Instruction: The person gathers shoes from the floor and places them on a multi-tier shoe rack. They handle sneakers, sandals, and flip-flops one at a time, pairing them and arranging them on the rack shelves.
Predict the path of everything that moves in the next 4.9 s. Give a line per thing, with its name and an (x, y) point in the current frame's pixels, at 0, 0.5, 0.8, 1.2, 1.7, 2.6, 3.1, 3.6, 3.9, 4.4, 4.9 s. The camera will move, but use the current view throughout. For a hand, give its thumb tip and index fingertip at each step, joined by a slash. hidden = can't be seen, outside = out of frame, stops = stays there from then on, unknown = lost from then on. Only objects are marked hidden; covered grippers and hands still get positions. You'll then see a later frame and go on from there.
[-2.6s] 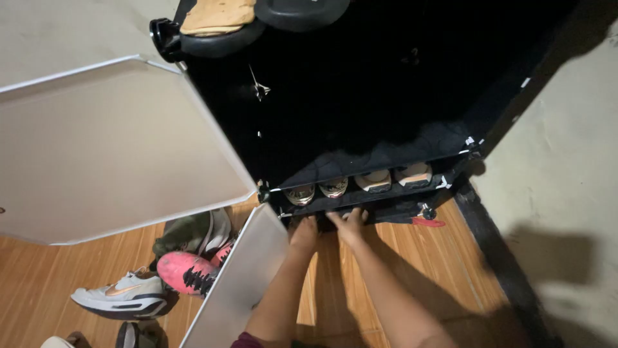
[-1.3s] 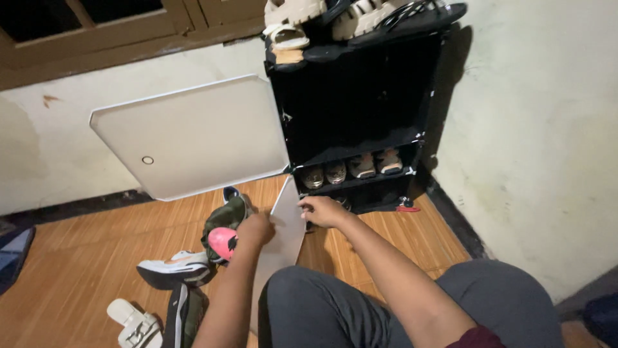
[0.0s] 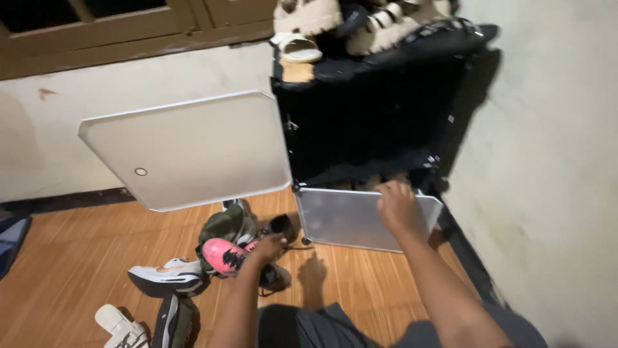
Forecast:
translucent shoe rack door panel: (365, 220) (366, 207) (371, 207) (402, 209) stops
pink and green soccer shoe: (241, 263) (238, 277) (237, 278) (298, 271) (352, 206) (355, 176) (363, 178) stops
left hand: (293, 239)/(293, 234) (262, 262)/(253, 260) (260, 283)/(253, 270) (297, 254)/(294, 251) (391, 220)/(392, 208) (353, 195)/(334, 170) (368, 199)/(346, 168) (371, 199)/(349, 171) (377, 206)/(351, 172) (370, 213)/(349, 174) (368, 201)/(351, 170)
right hand: (381, 199)/(377, 189) (393, 210)/(390, 194) (389, 221)/(386, 206) (341, 239)/(335, 239) (391, 236)/(375, 198) (378, 224)/(381, 187) (380, 224)/(380, 193) (384, 221)/(382, 196) (383, 221)/(384, 191) (385, 219)/(385, 187) (388, 216)/(386, 188)

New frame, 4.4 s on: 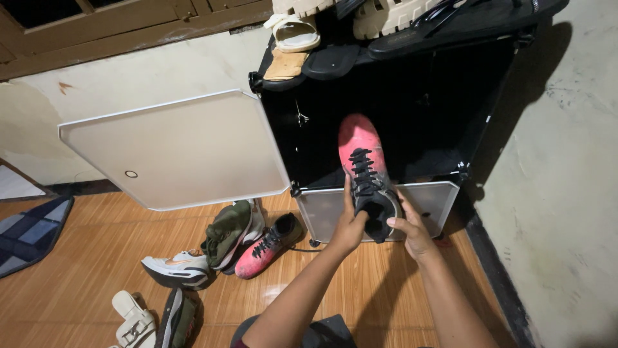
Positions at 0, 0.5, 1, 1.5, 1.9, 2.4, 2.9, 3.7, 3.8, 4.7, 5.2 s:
translucent shoe rack door panel: (379, 213) (379, 213) (379, 213) (379, 213) (366, 241) (373, 220) (374, 210) (403, 200) (406, 199) (422, 191) (418, 195)
pink and green soccer shoe: (365, 176) (367, 172) (361, 171) (356, 166) (410, 156) (437, 133) (430, 141) stops
left hand: (367, 213)/(349, 171) (363, 201)/(350, 167) (354, 195)/(341, 166) (349, 193)/(338, 167) (397, 220)/(387, 175) (397, 233)/(389, 186) (393, 221)/(390, 183) (387, 199)/(380, 179) (386, 196)/(380, 179) stops
right hand: (384, 219)/(390, 184) (389, 215)/(392, 185) (382, 213)/(386, 183) (362, 233)/(385, 179) (409, 196)/(439, 172) (424, 140)/(452, 123) (420, 151)/(456, 138) (456, 191)/(469, 185) (456, 188)/(469, 188) (467, 180)/(465, 163) (457, 180)/(457, 171)

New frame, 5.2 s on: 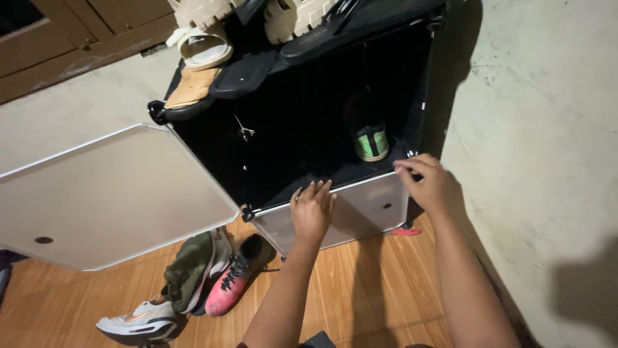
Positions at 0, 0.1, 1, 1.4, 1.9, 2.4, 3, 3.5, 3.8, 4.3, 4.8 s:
right hand: (399, 172)/(397, 163) (395, 190)/(391, 166) (404, 184)/(417, 178) (405, 183)/(416, 177) (428, 175)/(428, 165) (372, 186)/(362, 177) (369, 193)/(361, 179) (371, 192)/(362, 179) (371, 192)/(362, 179) (371, 194)/(362, 179) (367, 153)/(375, 122)

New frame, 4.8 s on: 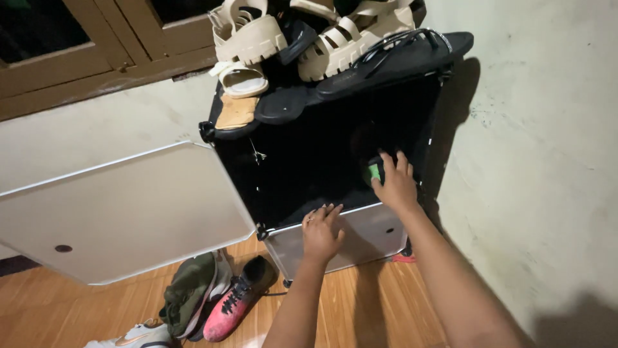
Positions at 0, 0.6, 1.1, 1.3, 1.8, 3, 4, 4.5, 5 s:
pink and green soccer shoe: (373, 164) (374, 167) (376, 168) (375, 168) (336, 174) (281, 191) (281, 191) (282, 189) (286, 187)
pink and green soccer shoe: (238, 298) (238, 298) (238, 298) (240, 294) (234, 299) (270, 312) (378, 192) (351, 191) (313, 176)
left hand: (343, 232)/(342, 208) (335, 235)/(333, 209) (252, 280)/(247, 258) (246, 309)/(239, 283) (246, 306)/(250, 274) (266, 300)/(269, 296) (300, 205)/(282, 178) (296, 208)/(273, 193) (299, 208)/(277, 193)
right hand: (374, 181)/(383, 154) (375, 183)/(386, 165) (379, 182)/(391, 164) (377, 182)/(390, 161) (338, 183)/(356, 173) (297, 258)/(295, 240) (403, 216)/(409, 191) (351, 225)/(369, 204) (305, 191)/(324, 170)

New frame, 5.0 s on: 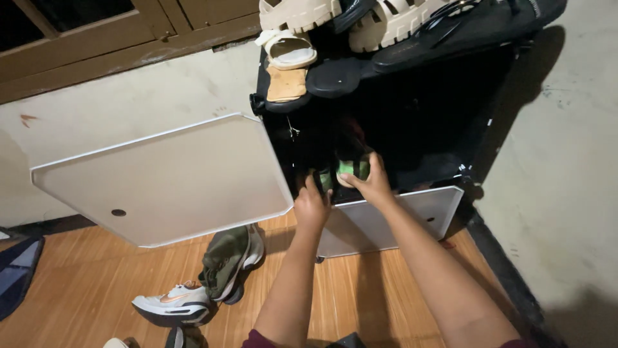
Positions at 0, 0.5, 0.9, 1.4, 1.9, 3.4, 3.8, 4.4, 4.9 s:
pink and green soccer shoe: (351, 159) (346, 164) (344, 164) (347, 171) (335, 177) (343, 168) stops
olive green sneaker: (225, 262) (225, 262) (225, 262) (225, 262) (218, 266) (232, 272) (266, 294) (362, 275) (410, 224)
left hand: (332, 192)/(310, 176) (333, 193)/(313, 175) (335, 202)/(315, 171) (310, 263)/(312, 237) (219, 288)/(199, 271) (244, 283)/(238, 275) (257, 286)/(246, 286) (336, 259)/(332, 254) (404, 224)/(412, 228)
right hand: (340, 175)/(361, 154) (336, 185)/(354, 158) (335, 183)/(356, 142) (341, 191)/(361, 169) (328, 194)/(351, 164) (356, 206)/(362, 181) (378, 230)/(385, 202) (400, 220)/(415, 191) (418, 252)/(426, 185)

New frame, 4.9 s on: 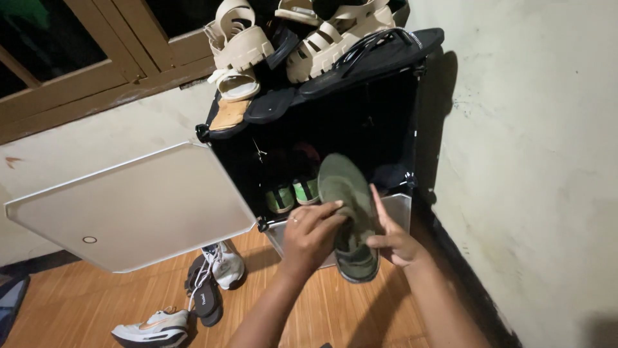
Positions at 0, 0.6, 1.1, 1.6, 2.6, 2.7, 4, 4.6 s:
olive green sneaker: (349, 217) (369, 190) (362, 192) (347, 195) (351, 180) (364, 178) (389, 174) (372, 157)
left hand: (341, 217)/(347, 219) (354, 222)/(347, 211) (342, 222)/(334, 216) (327, 208)/(328, 193) (318, 217)/(314, 195) (313, 223)/(308, 204) (302, 244)/(297, 212) (303, 246)/(299, 212)
right hand: (365, 243)/(373, 186) (365, 225)/(408, 171) (360, 229)/(399, 175) (354, 222)/(384, 177) (355, 227)/(378, 188) (362, 220)/(387, 185) (389, 212)/(405, 192) (368, 177)/(380, 153)

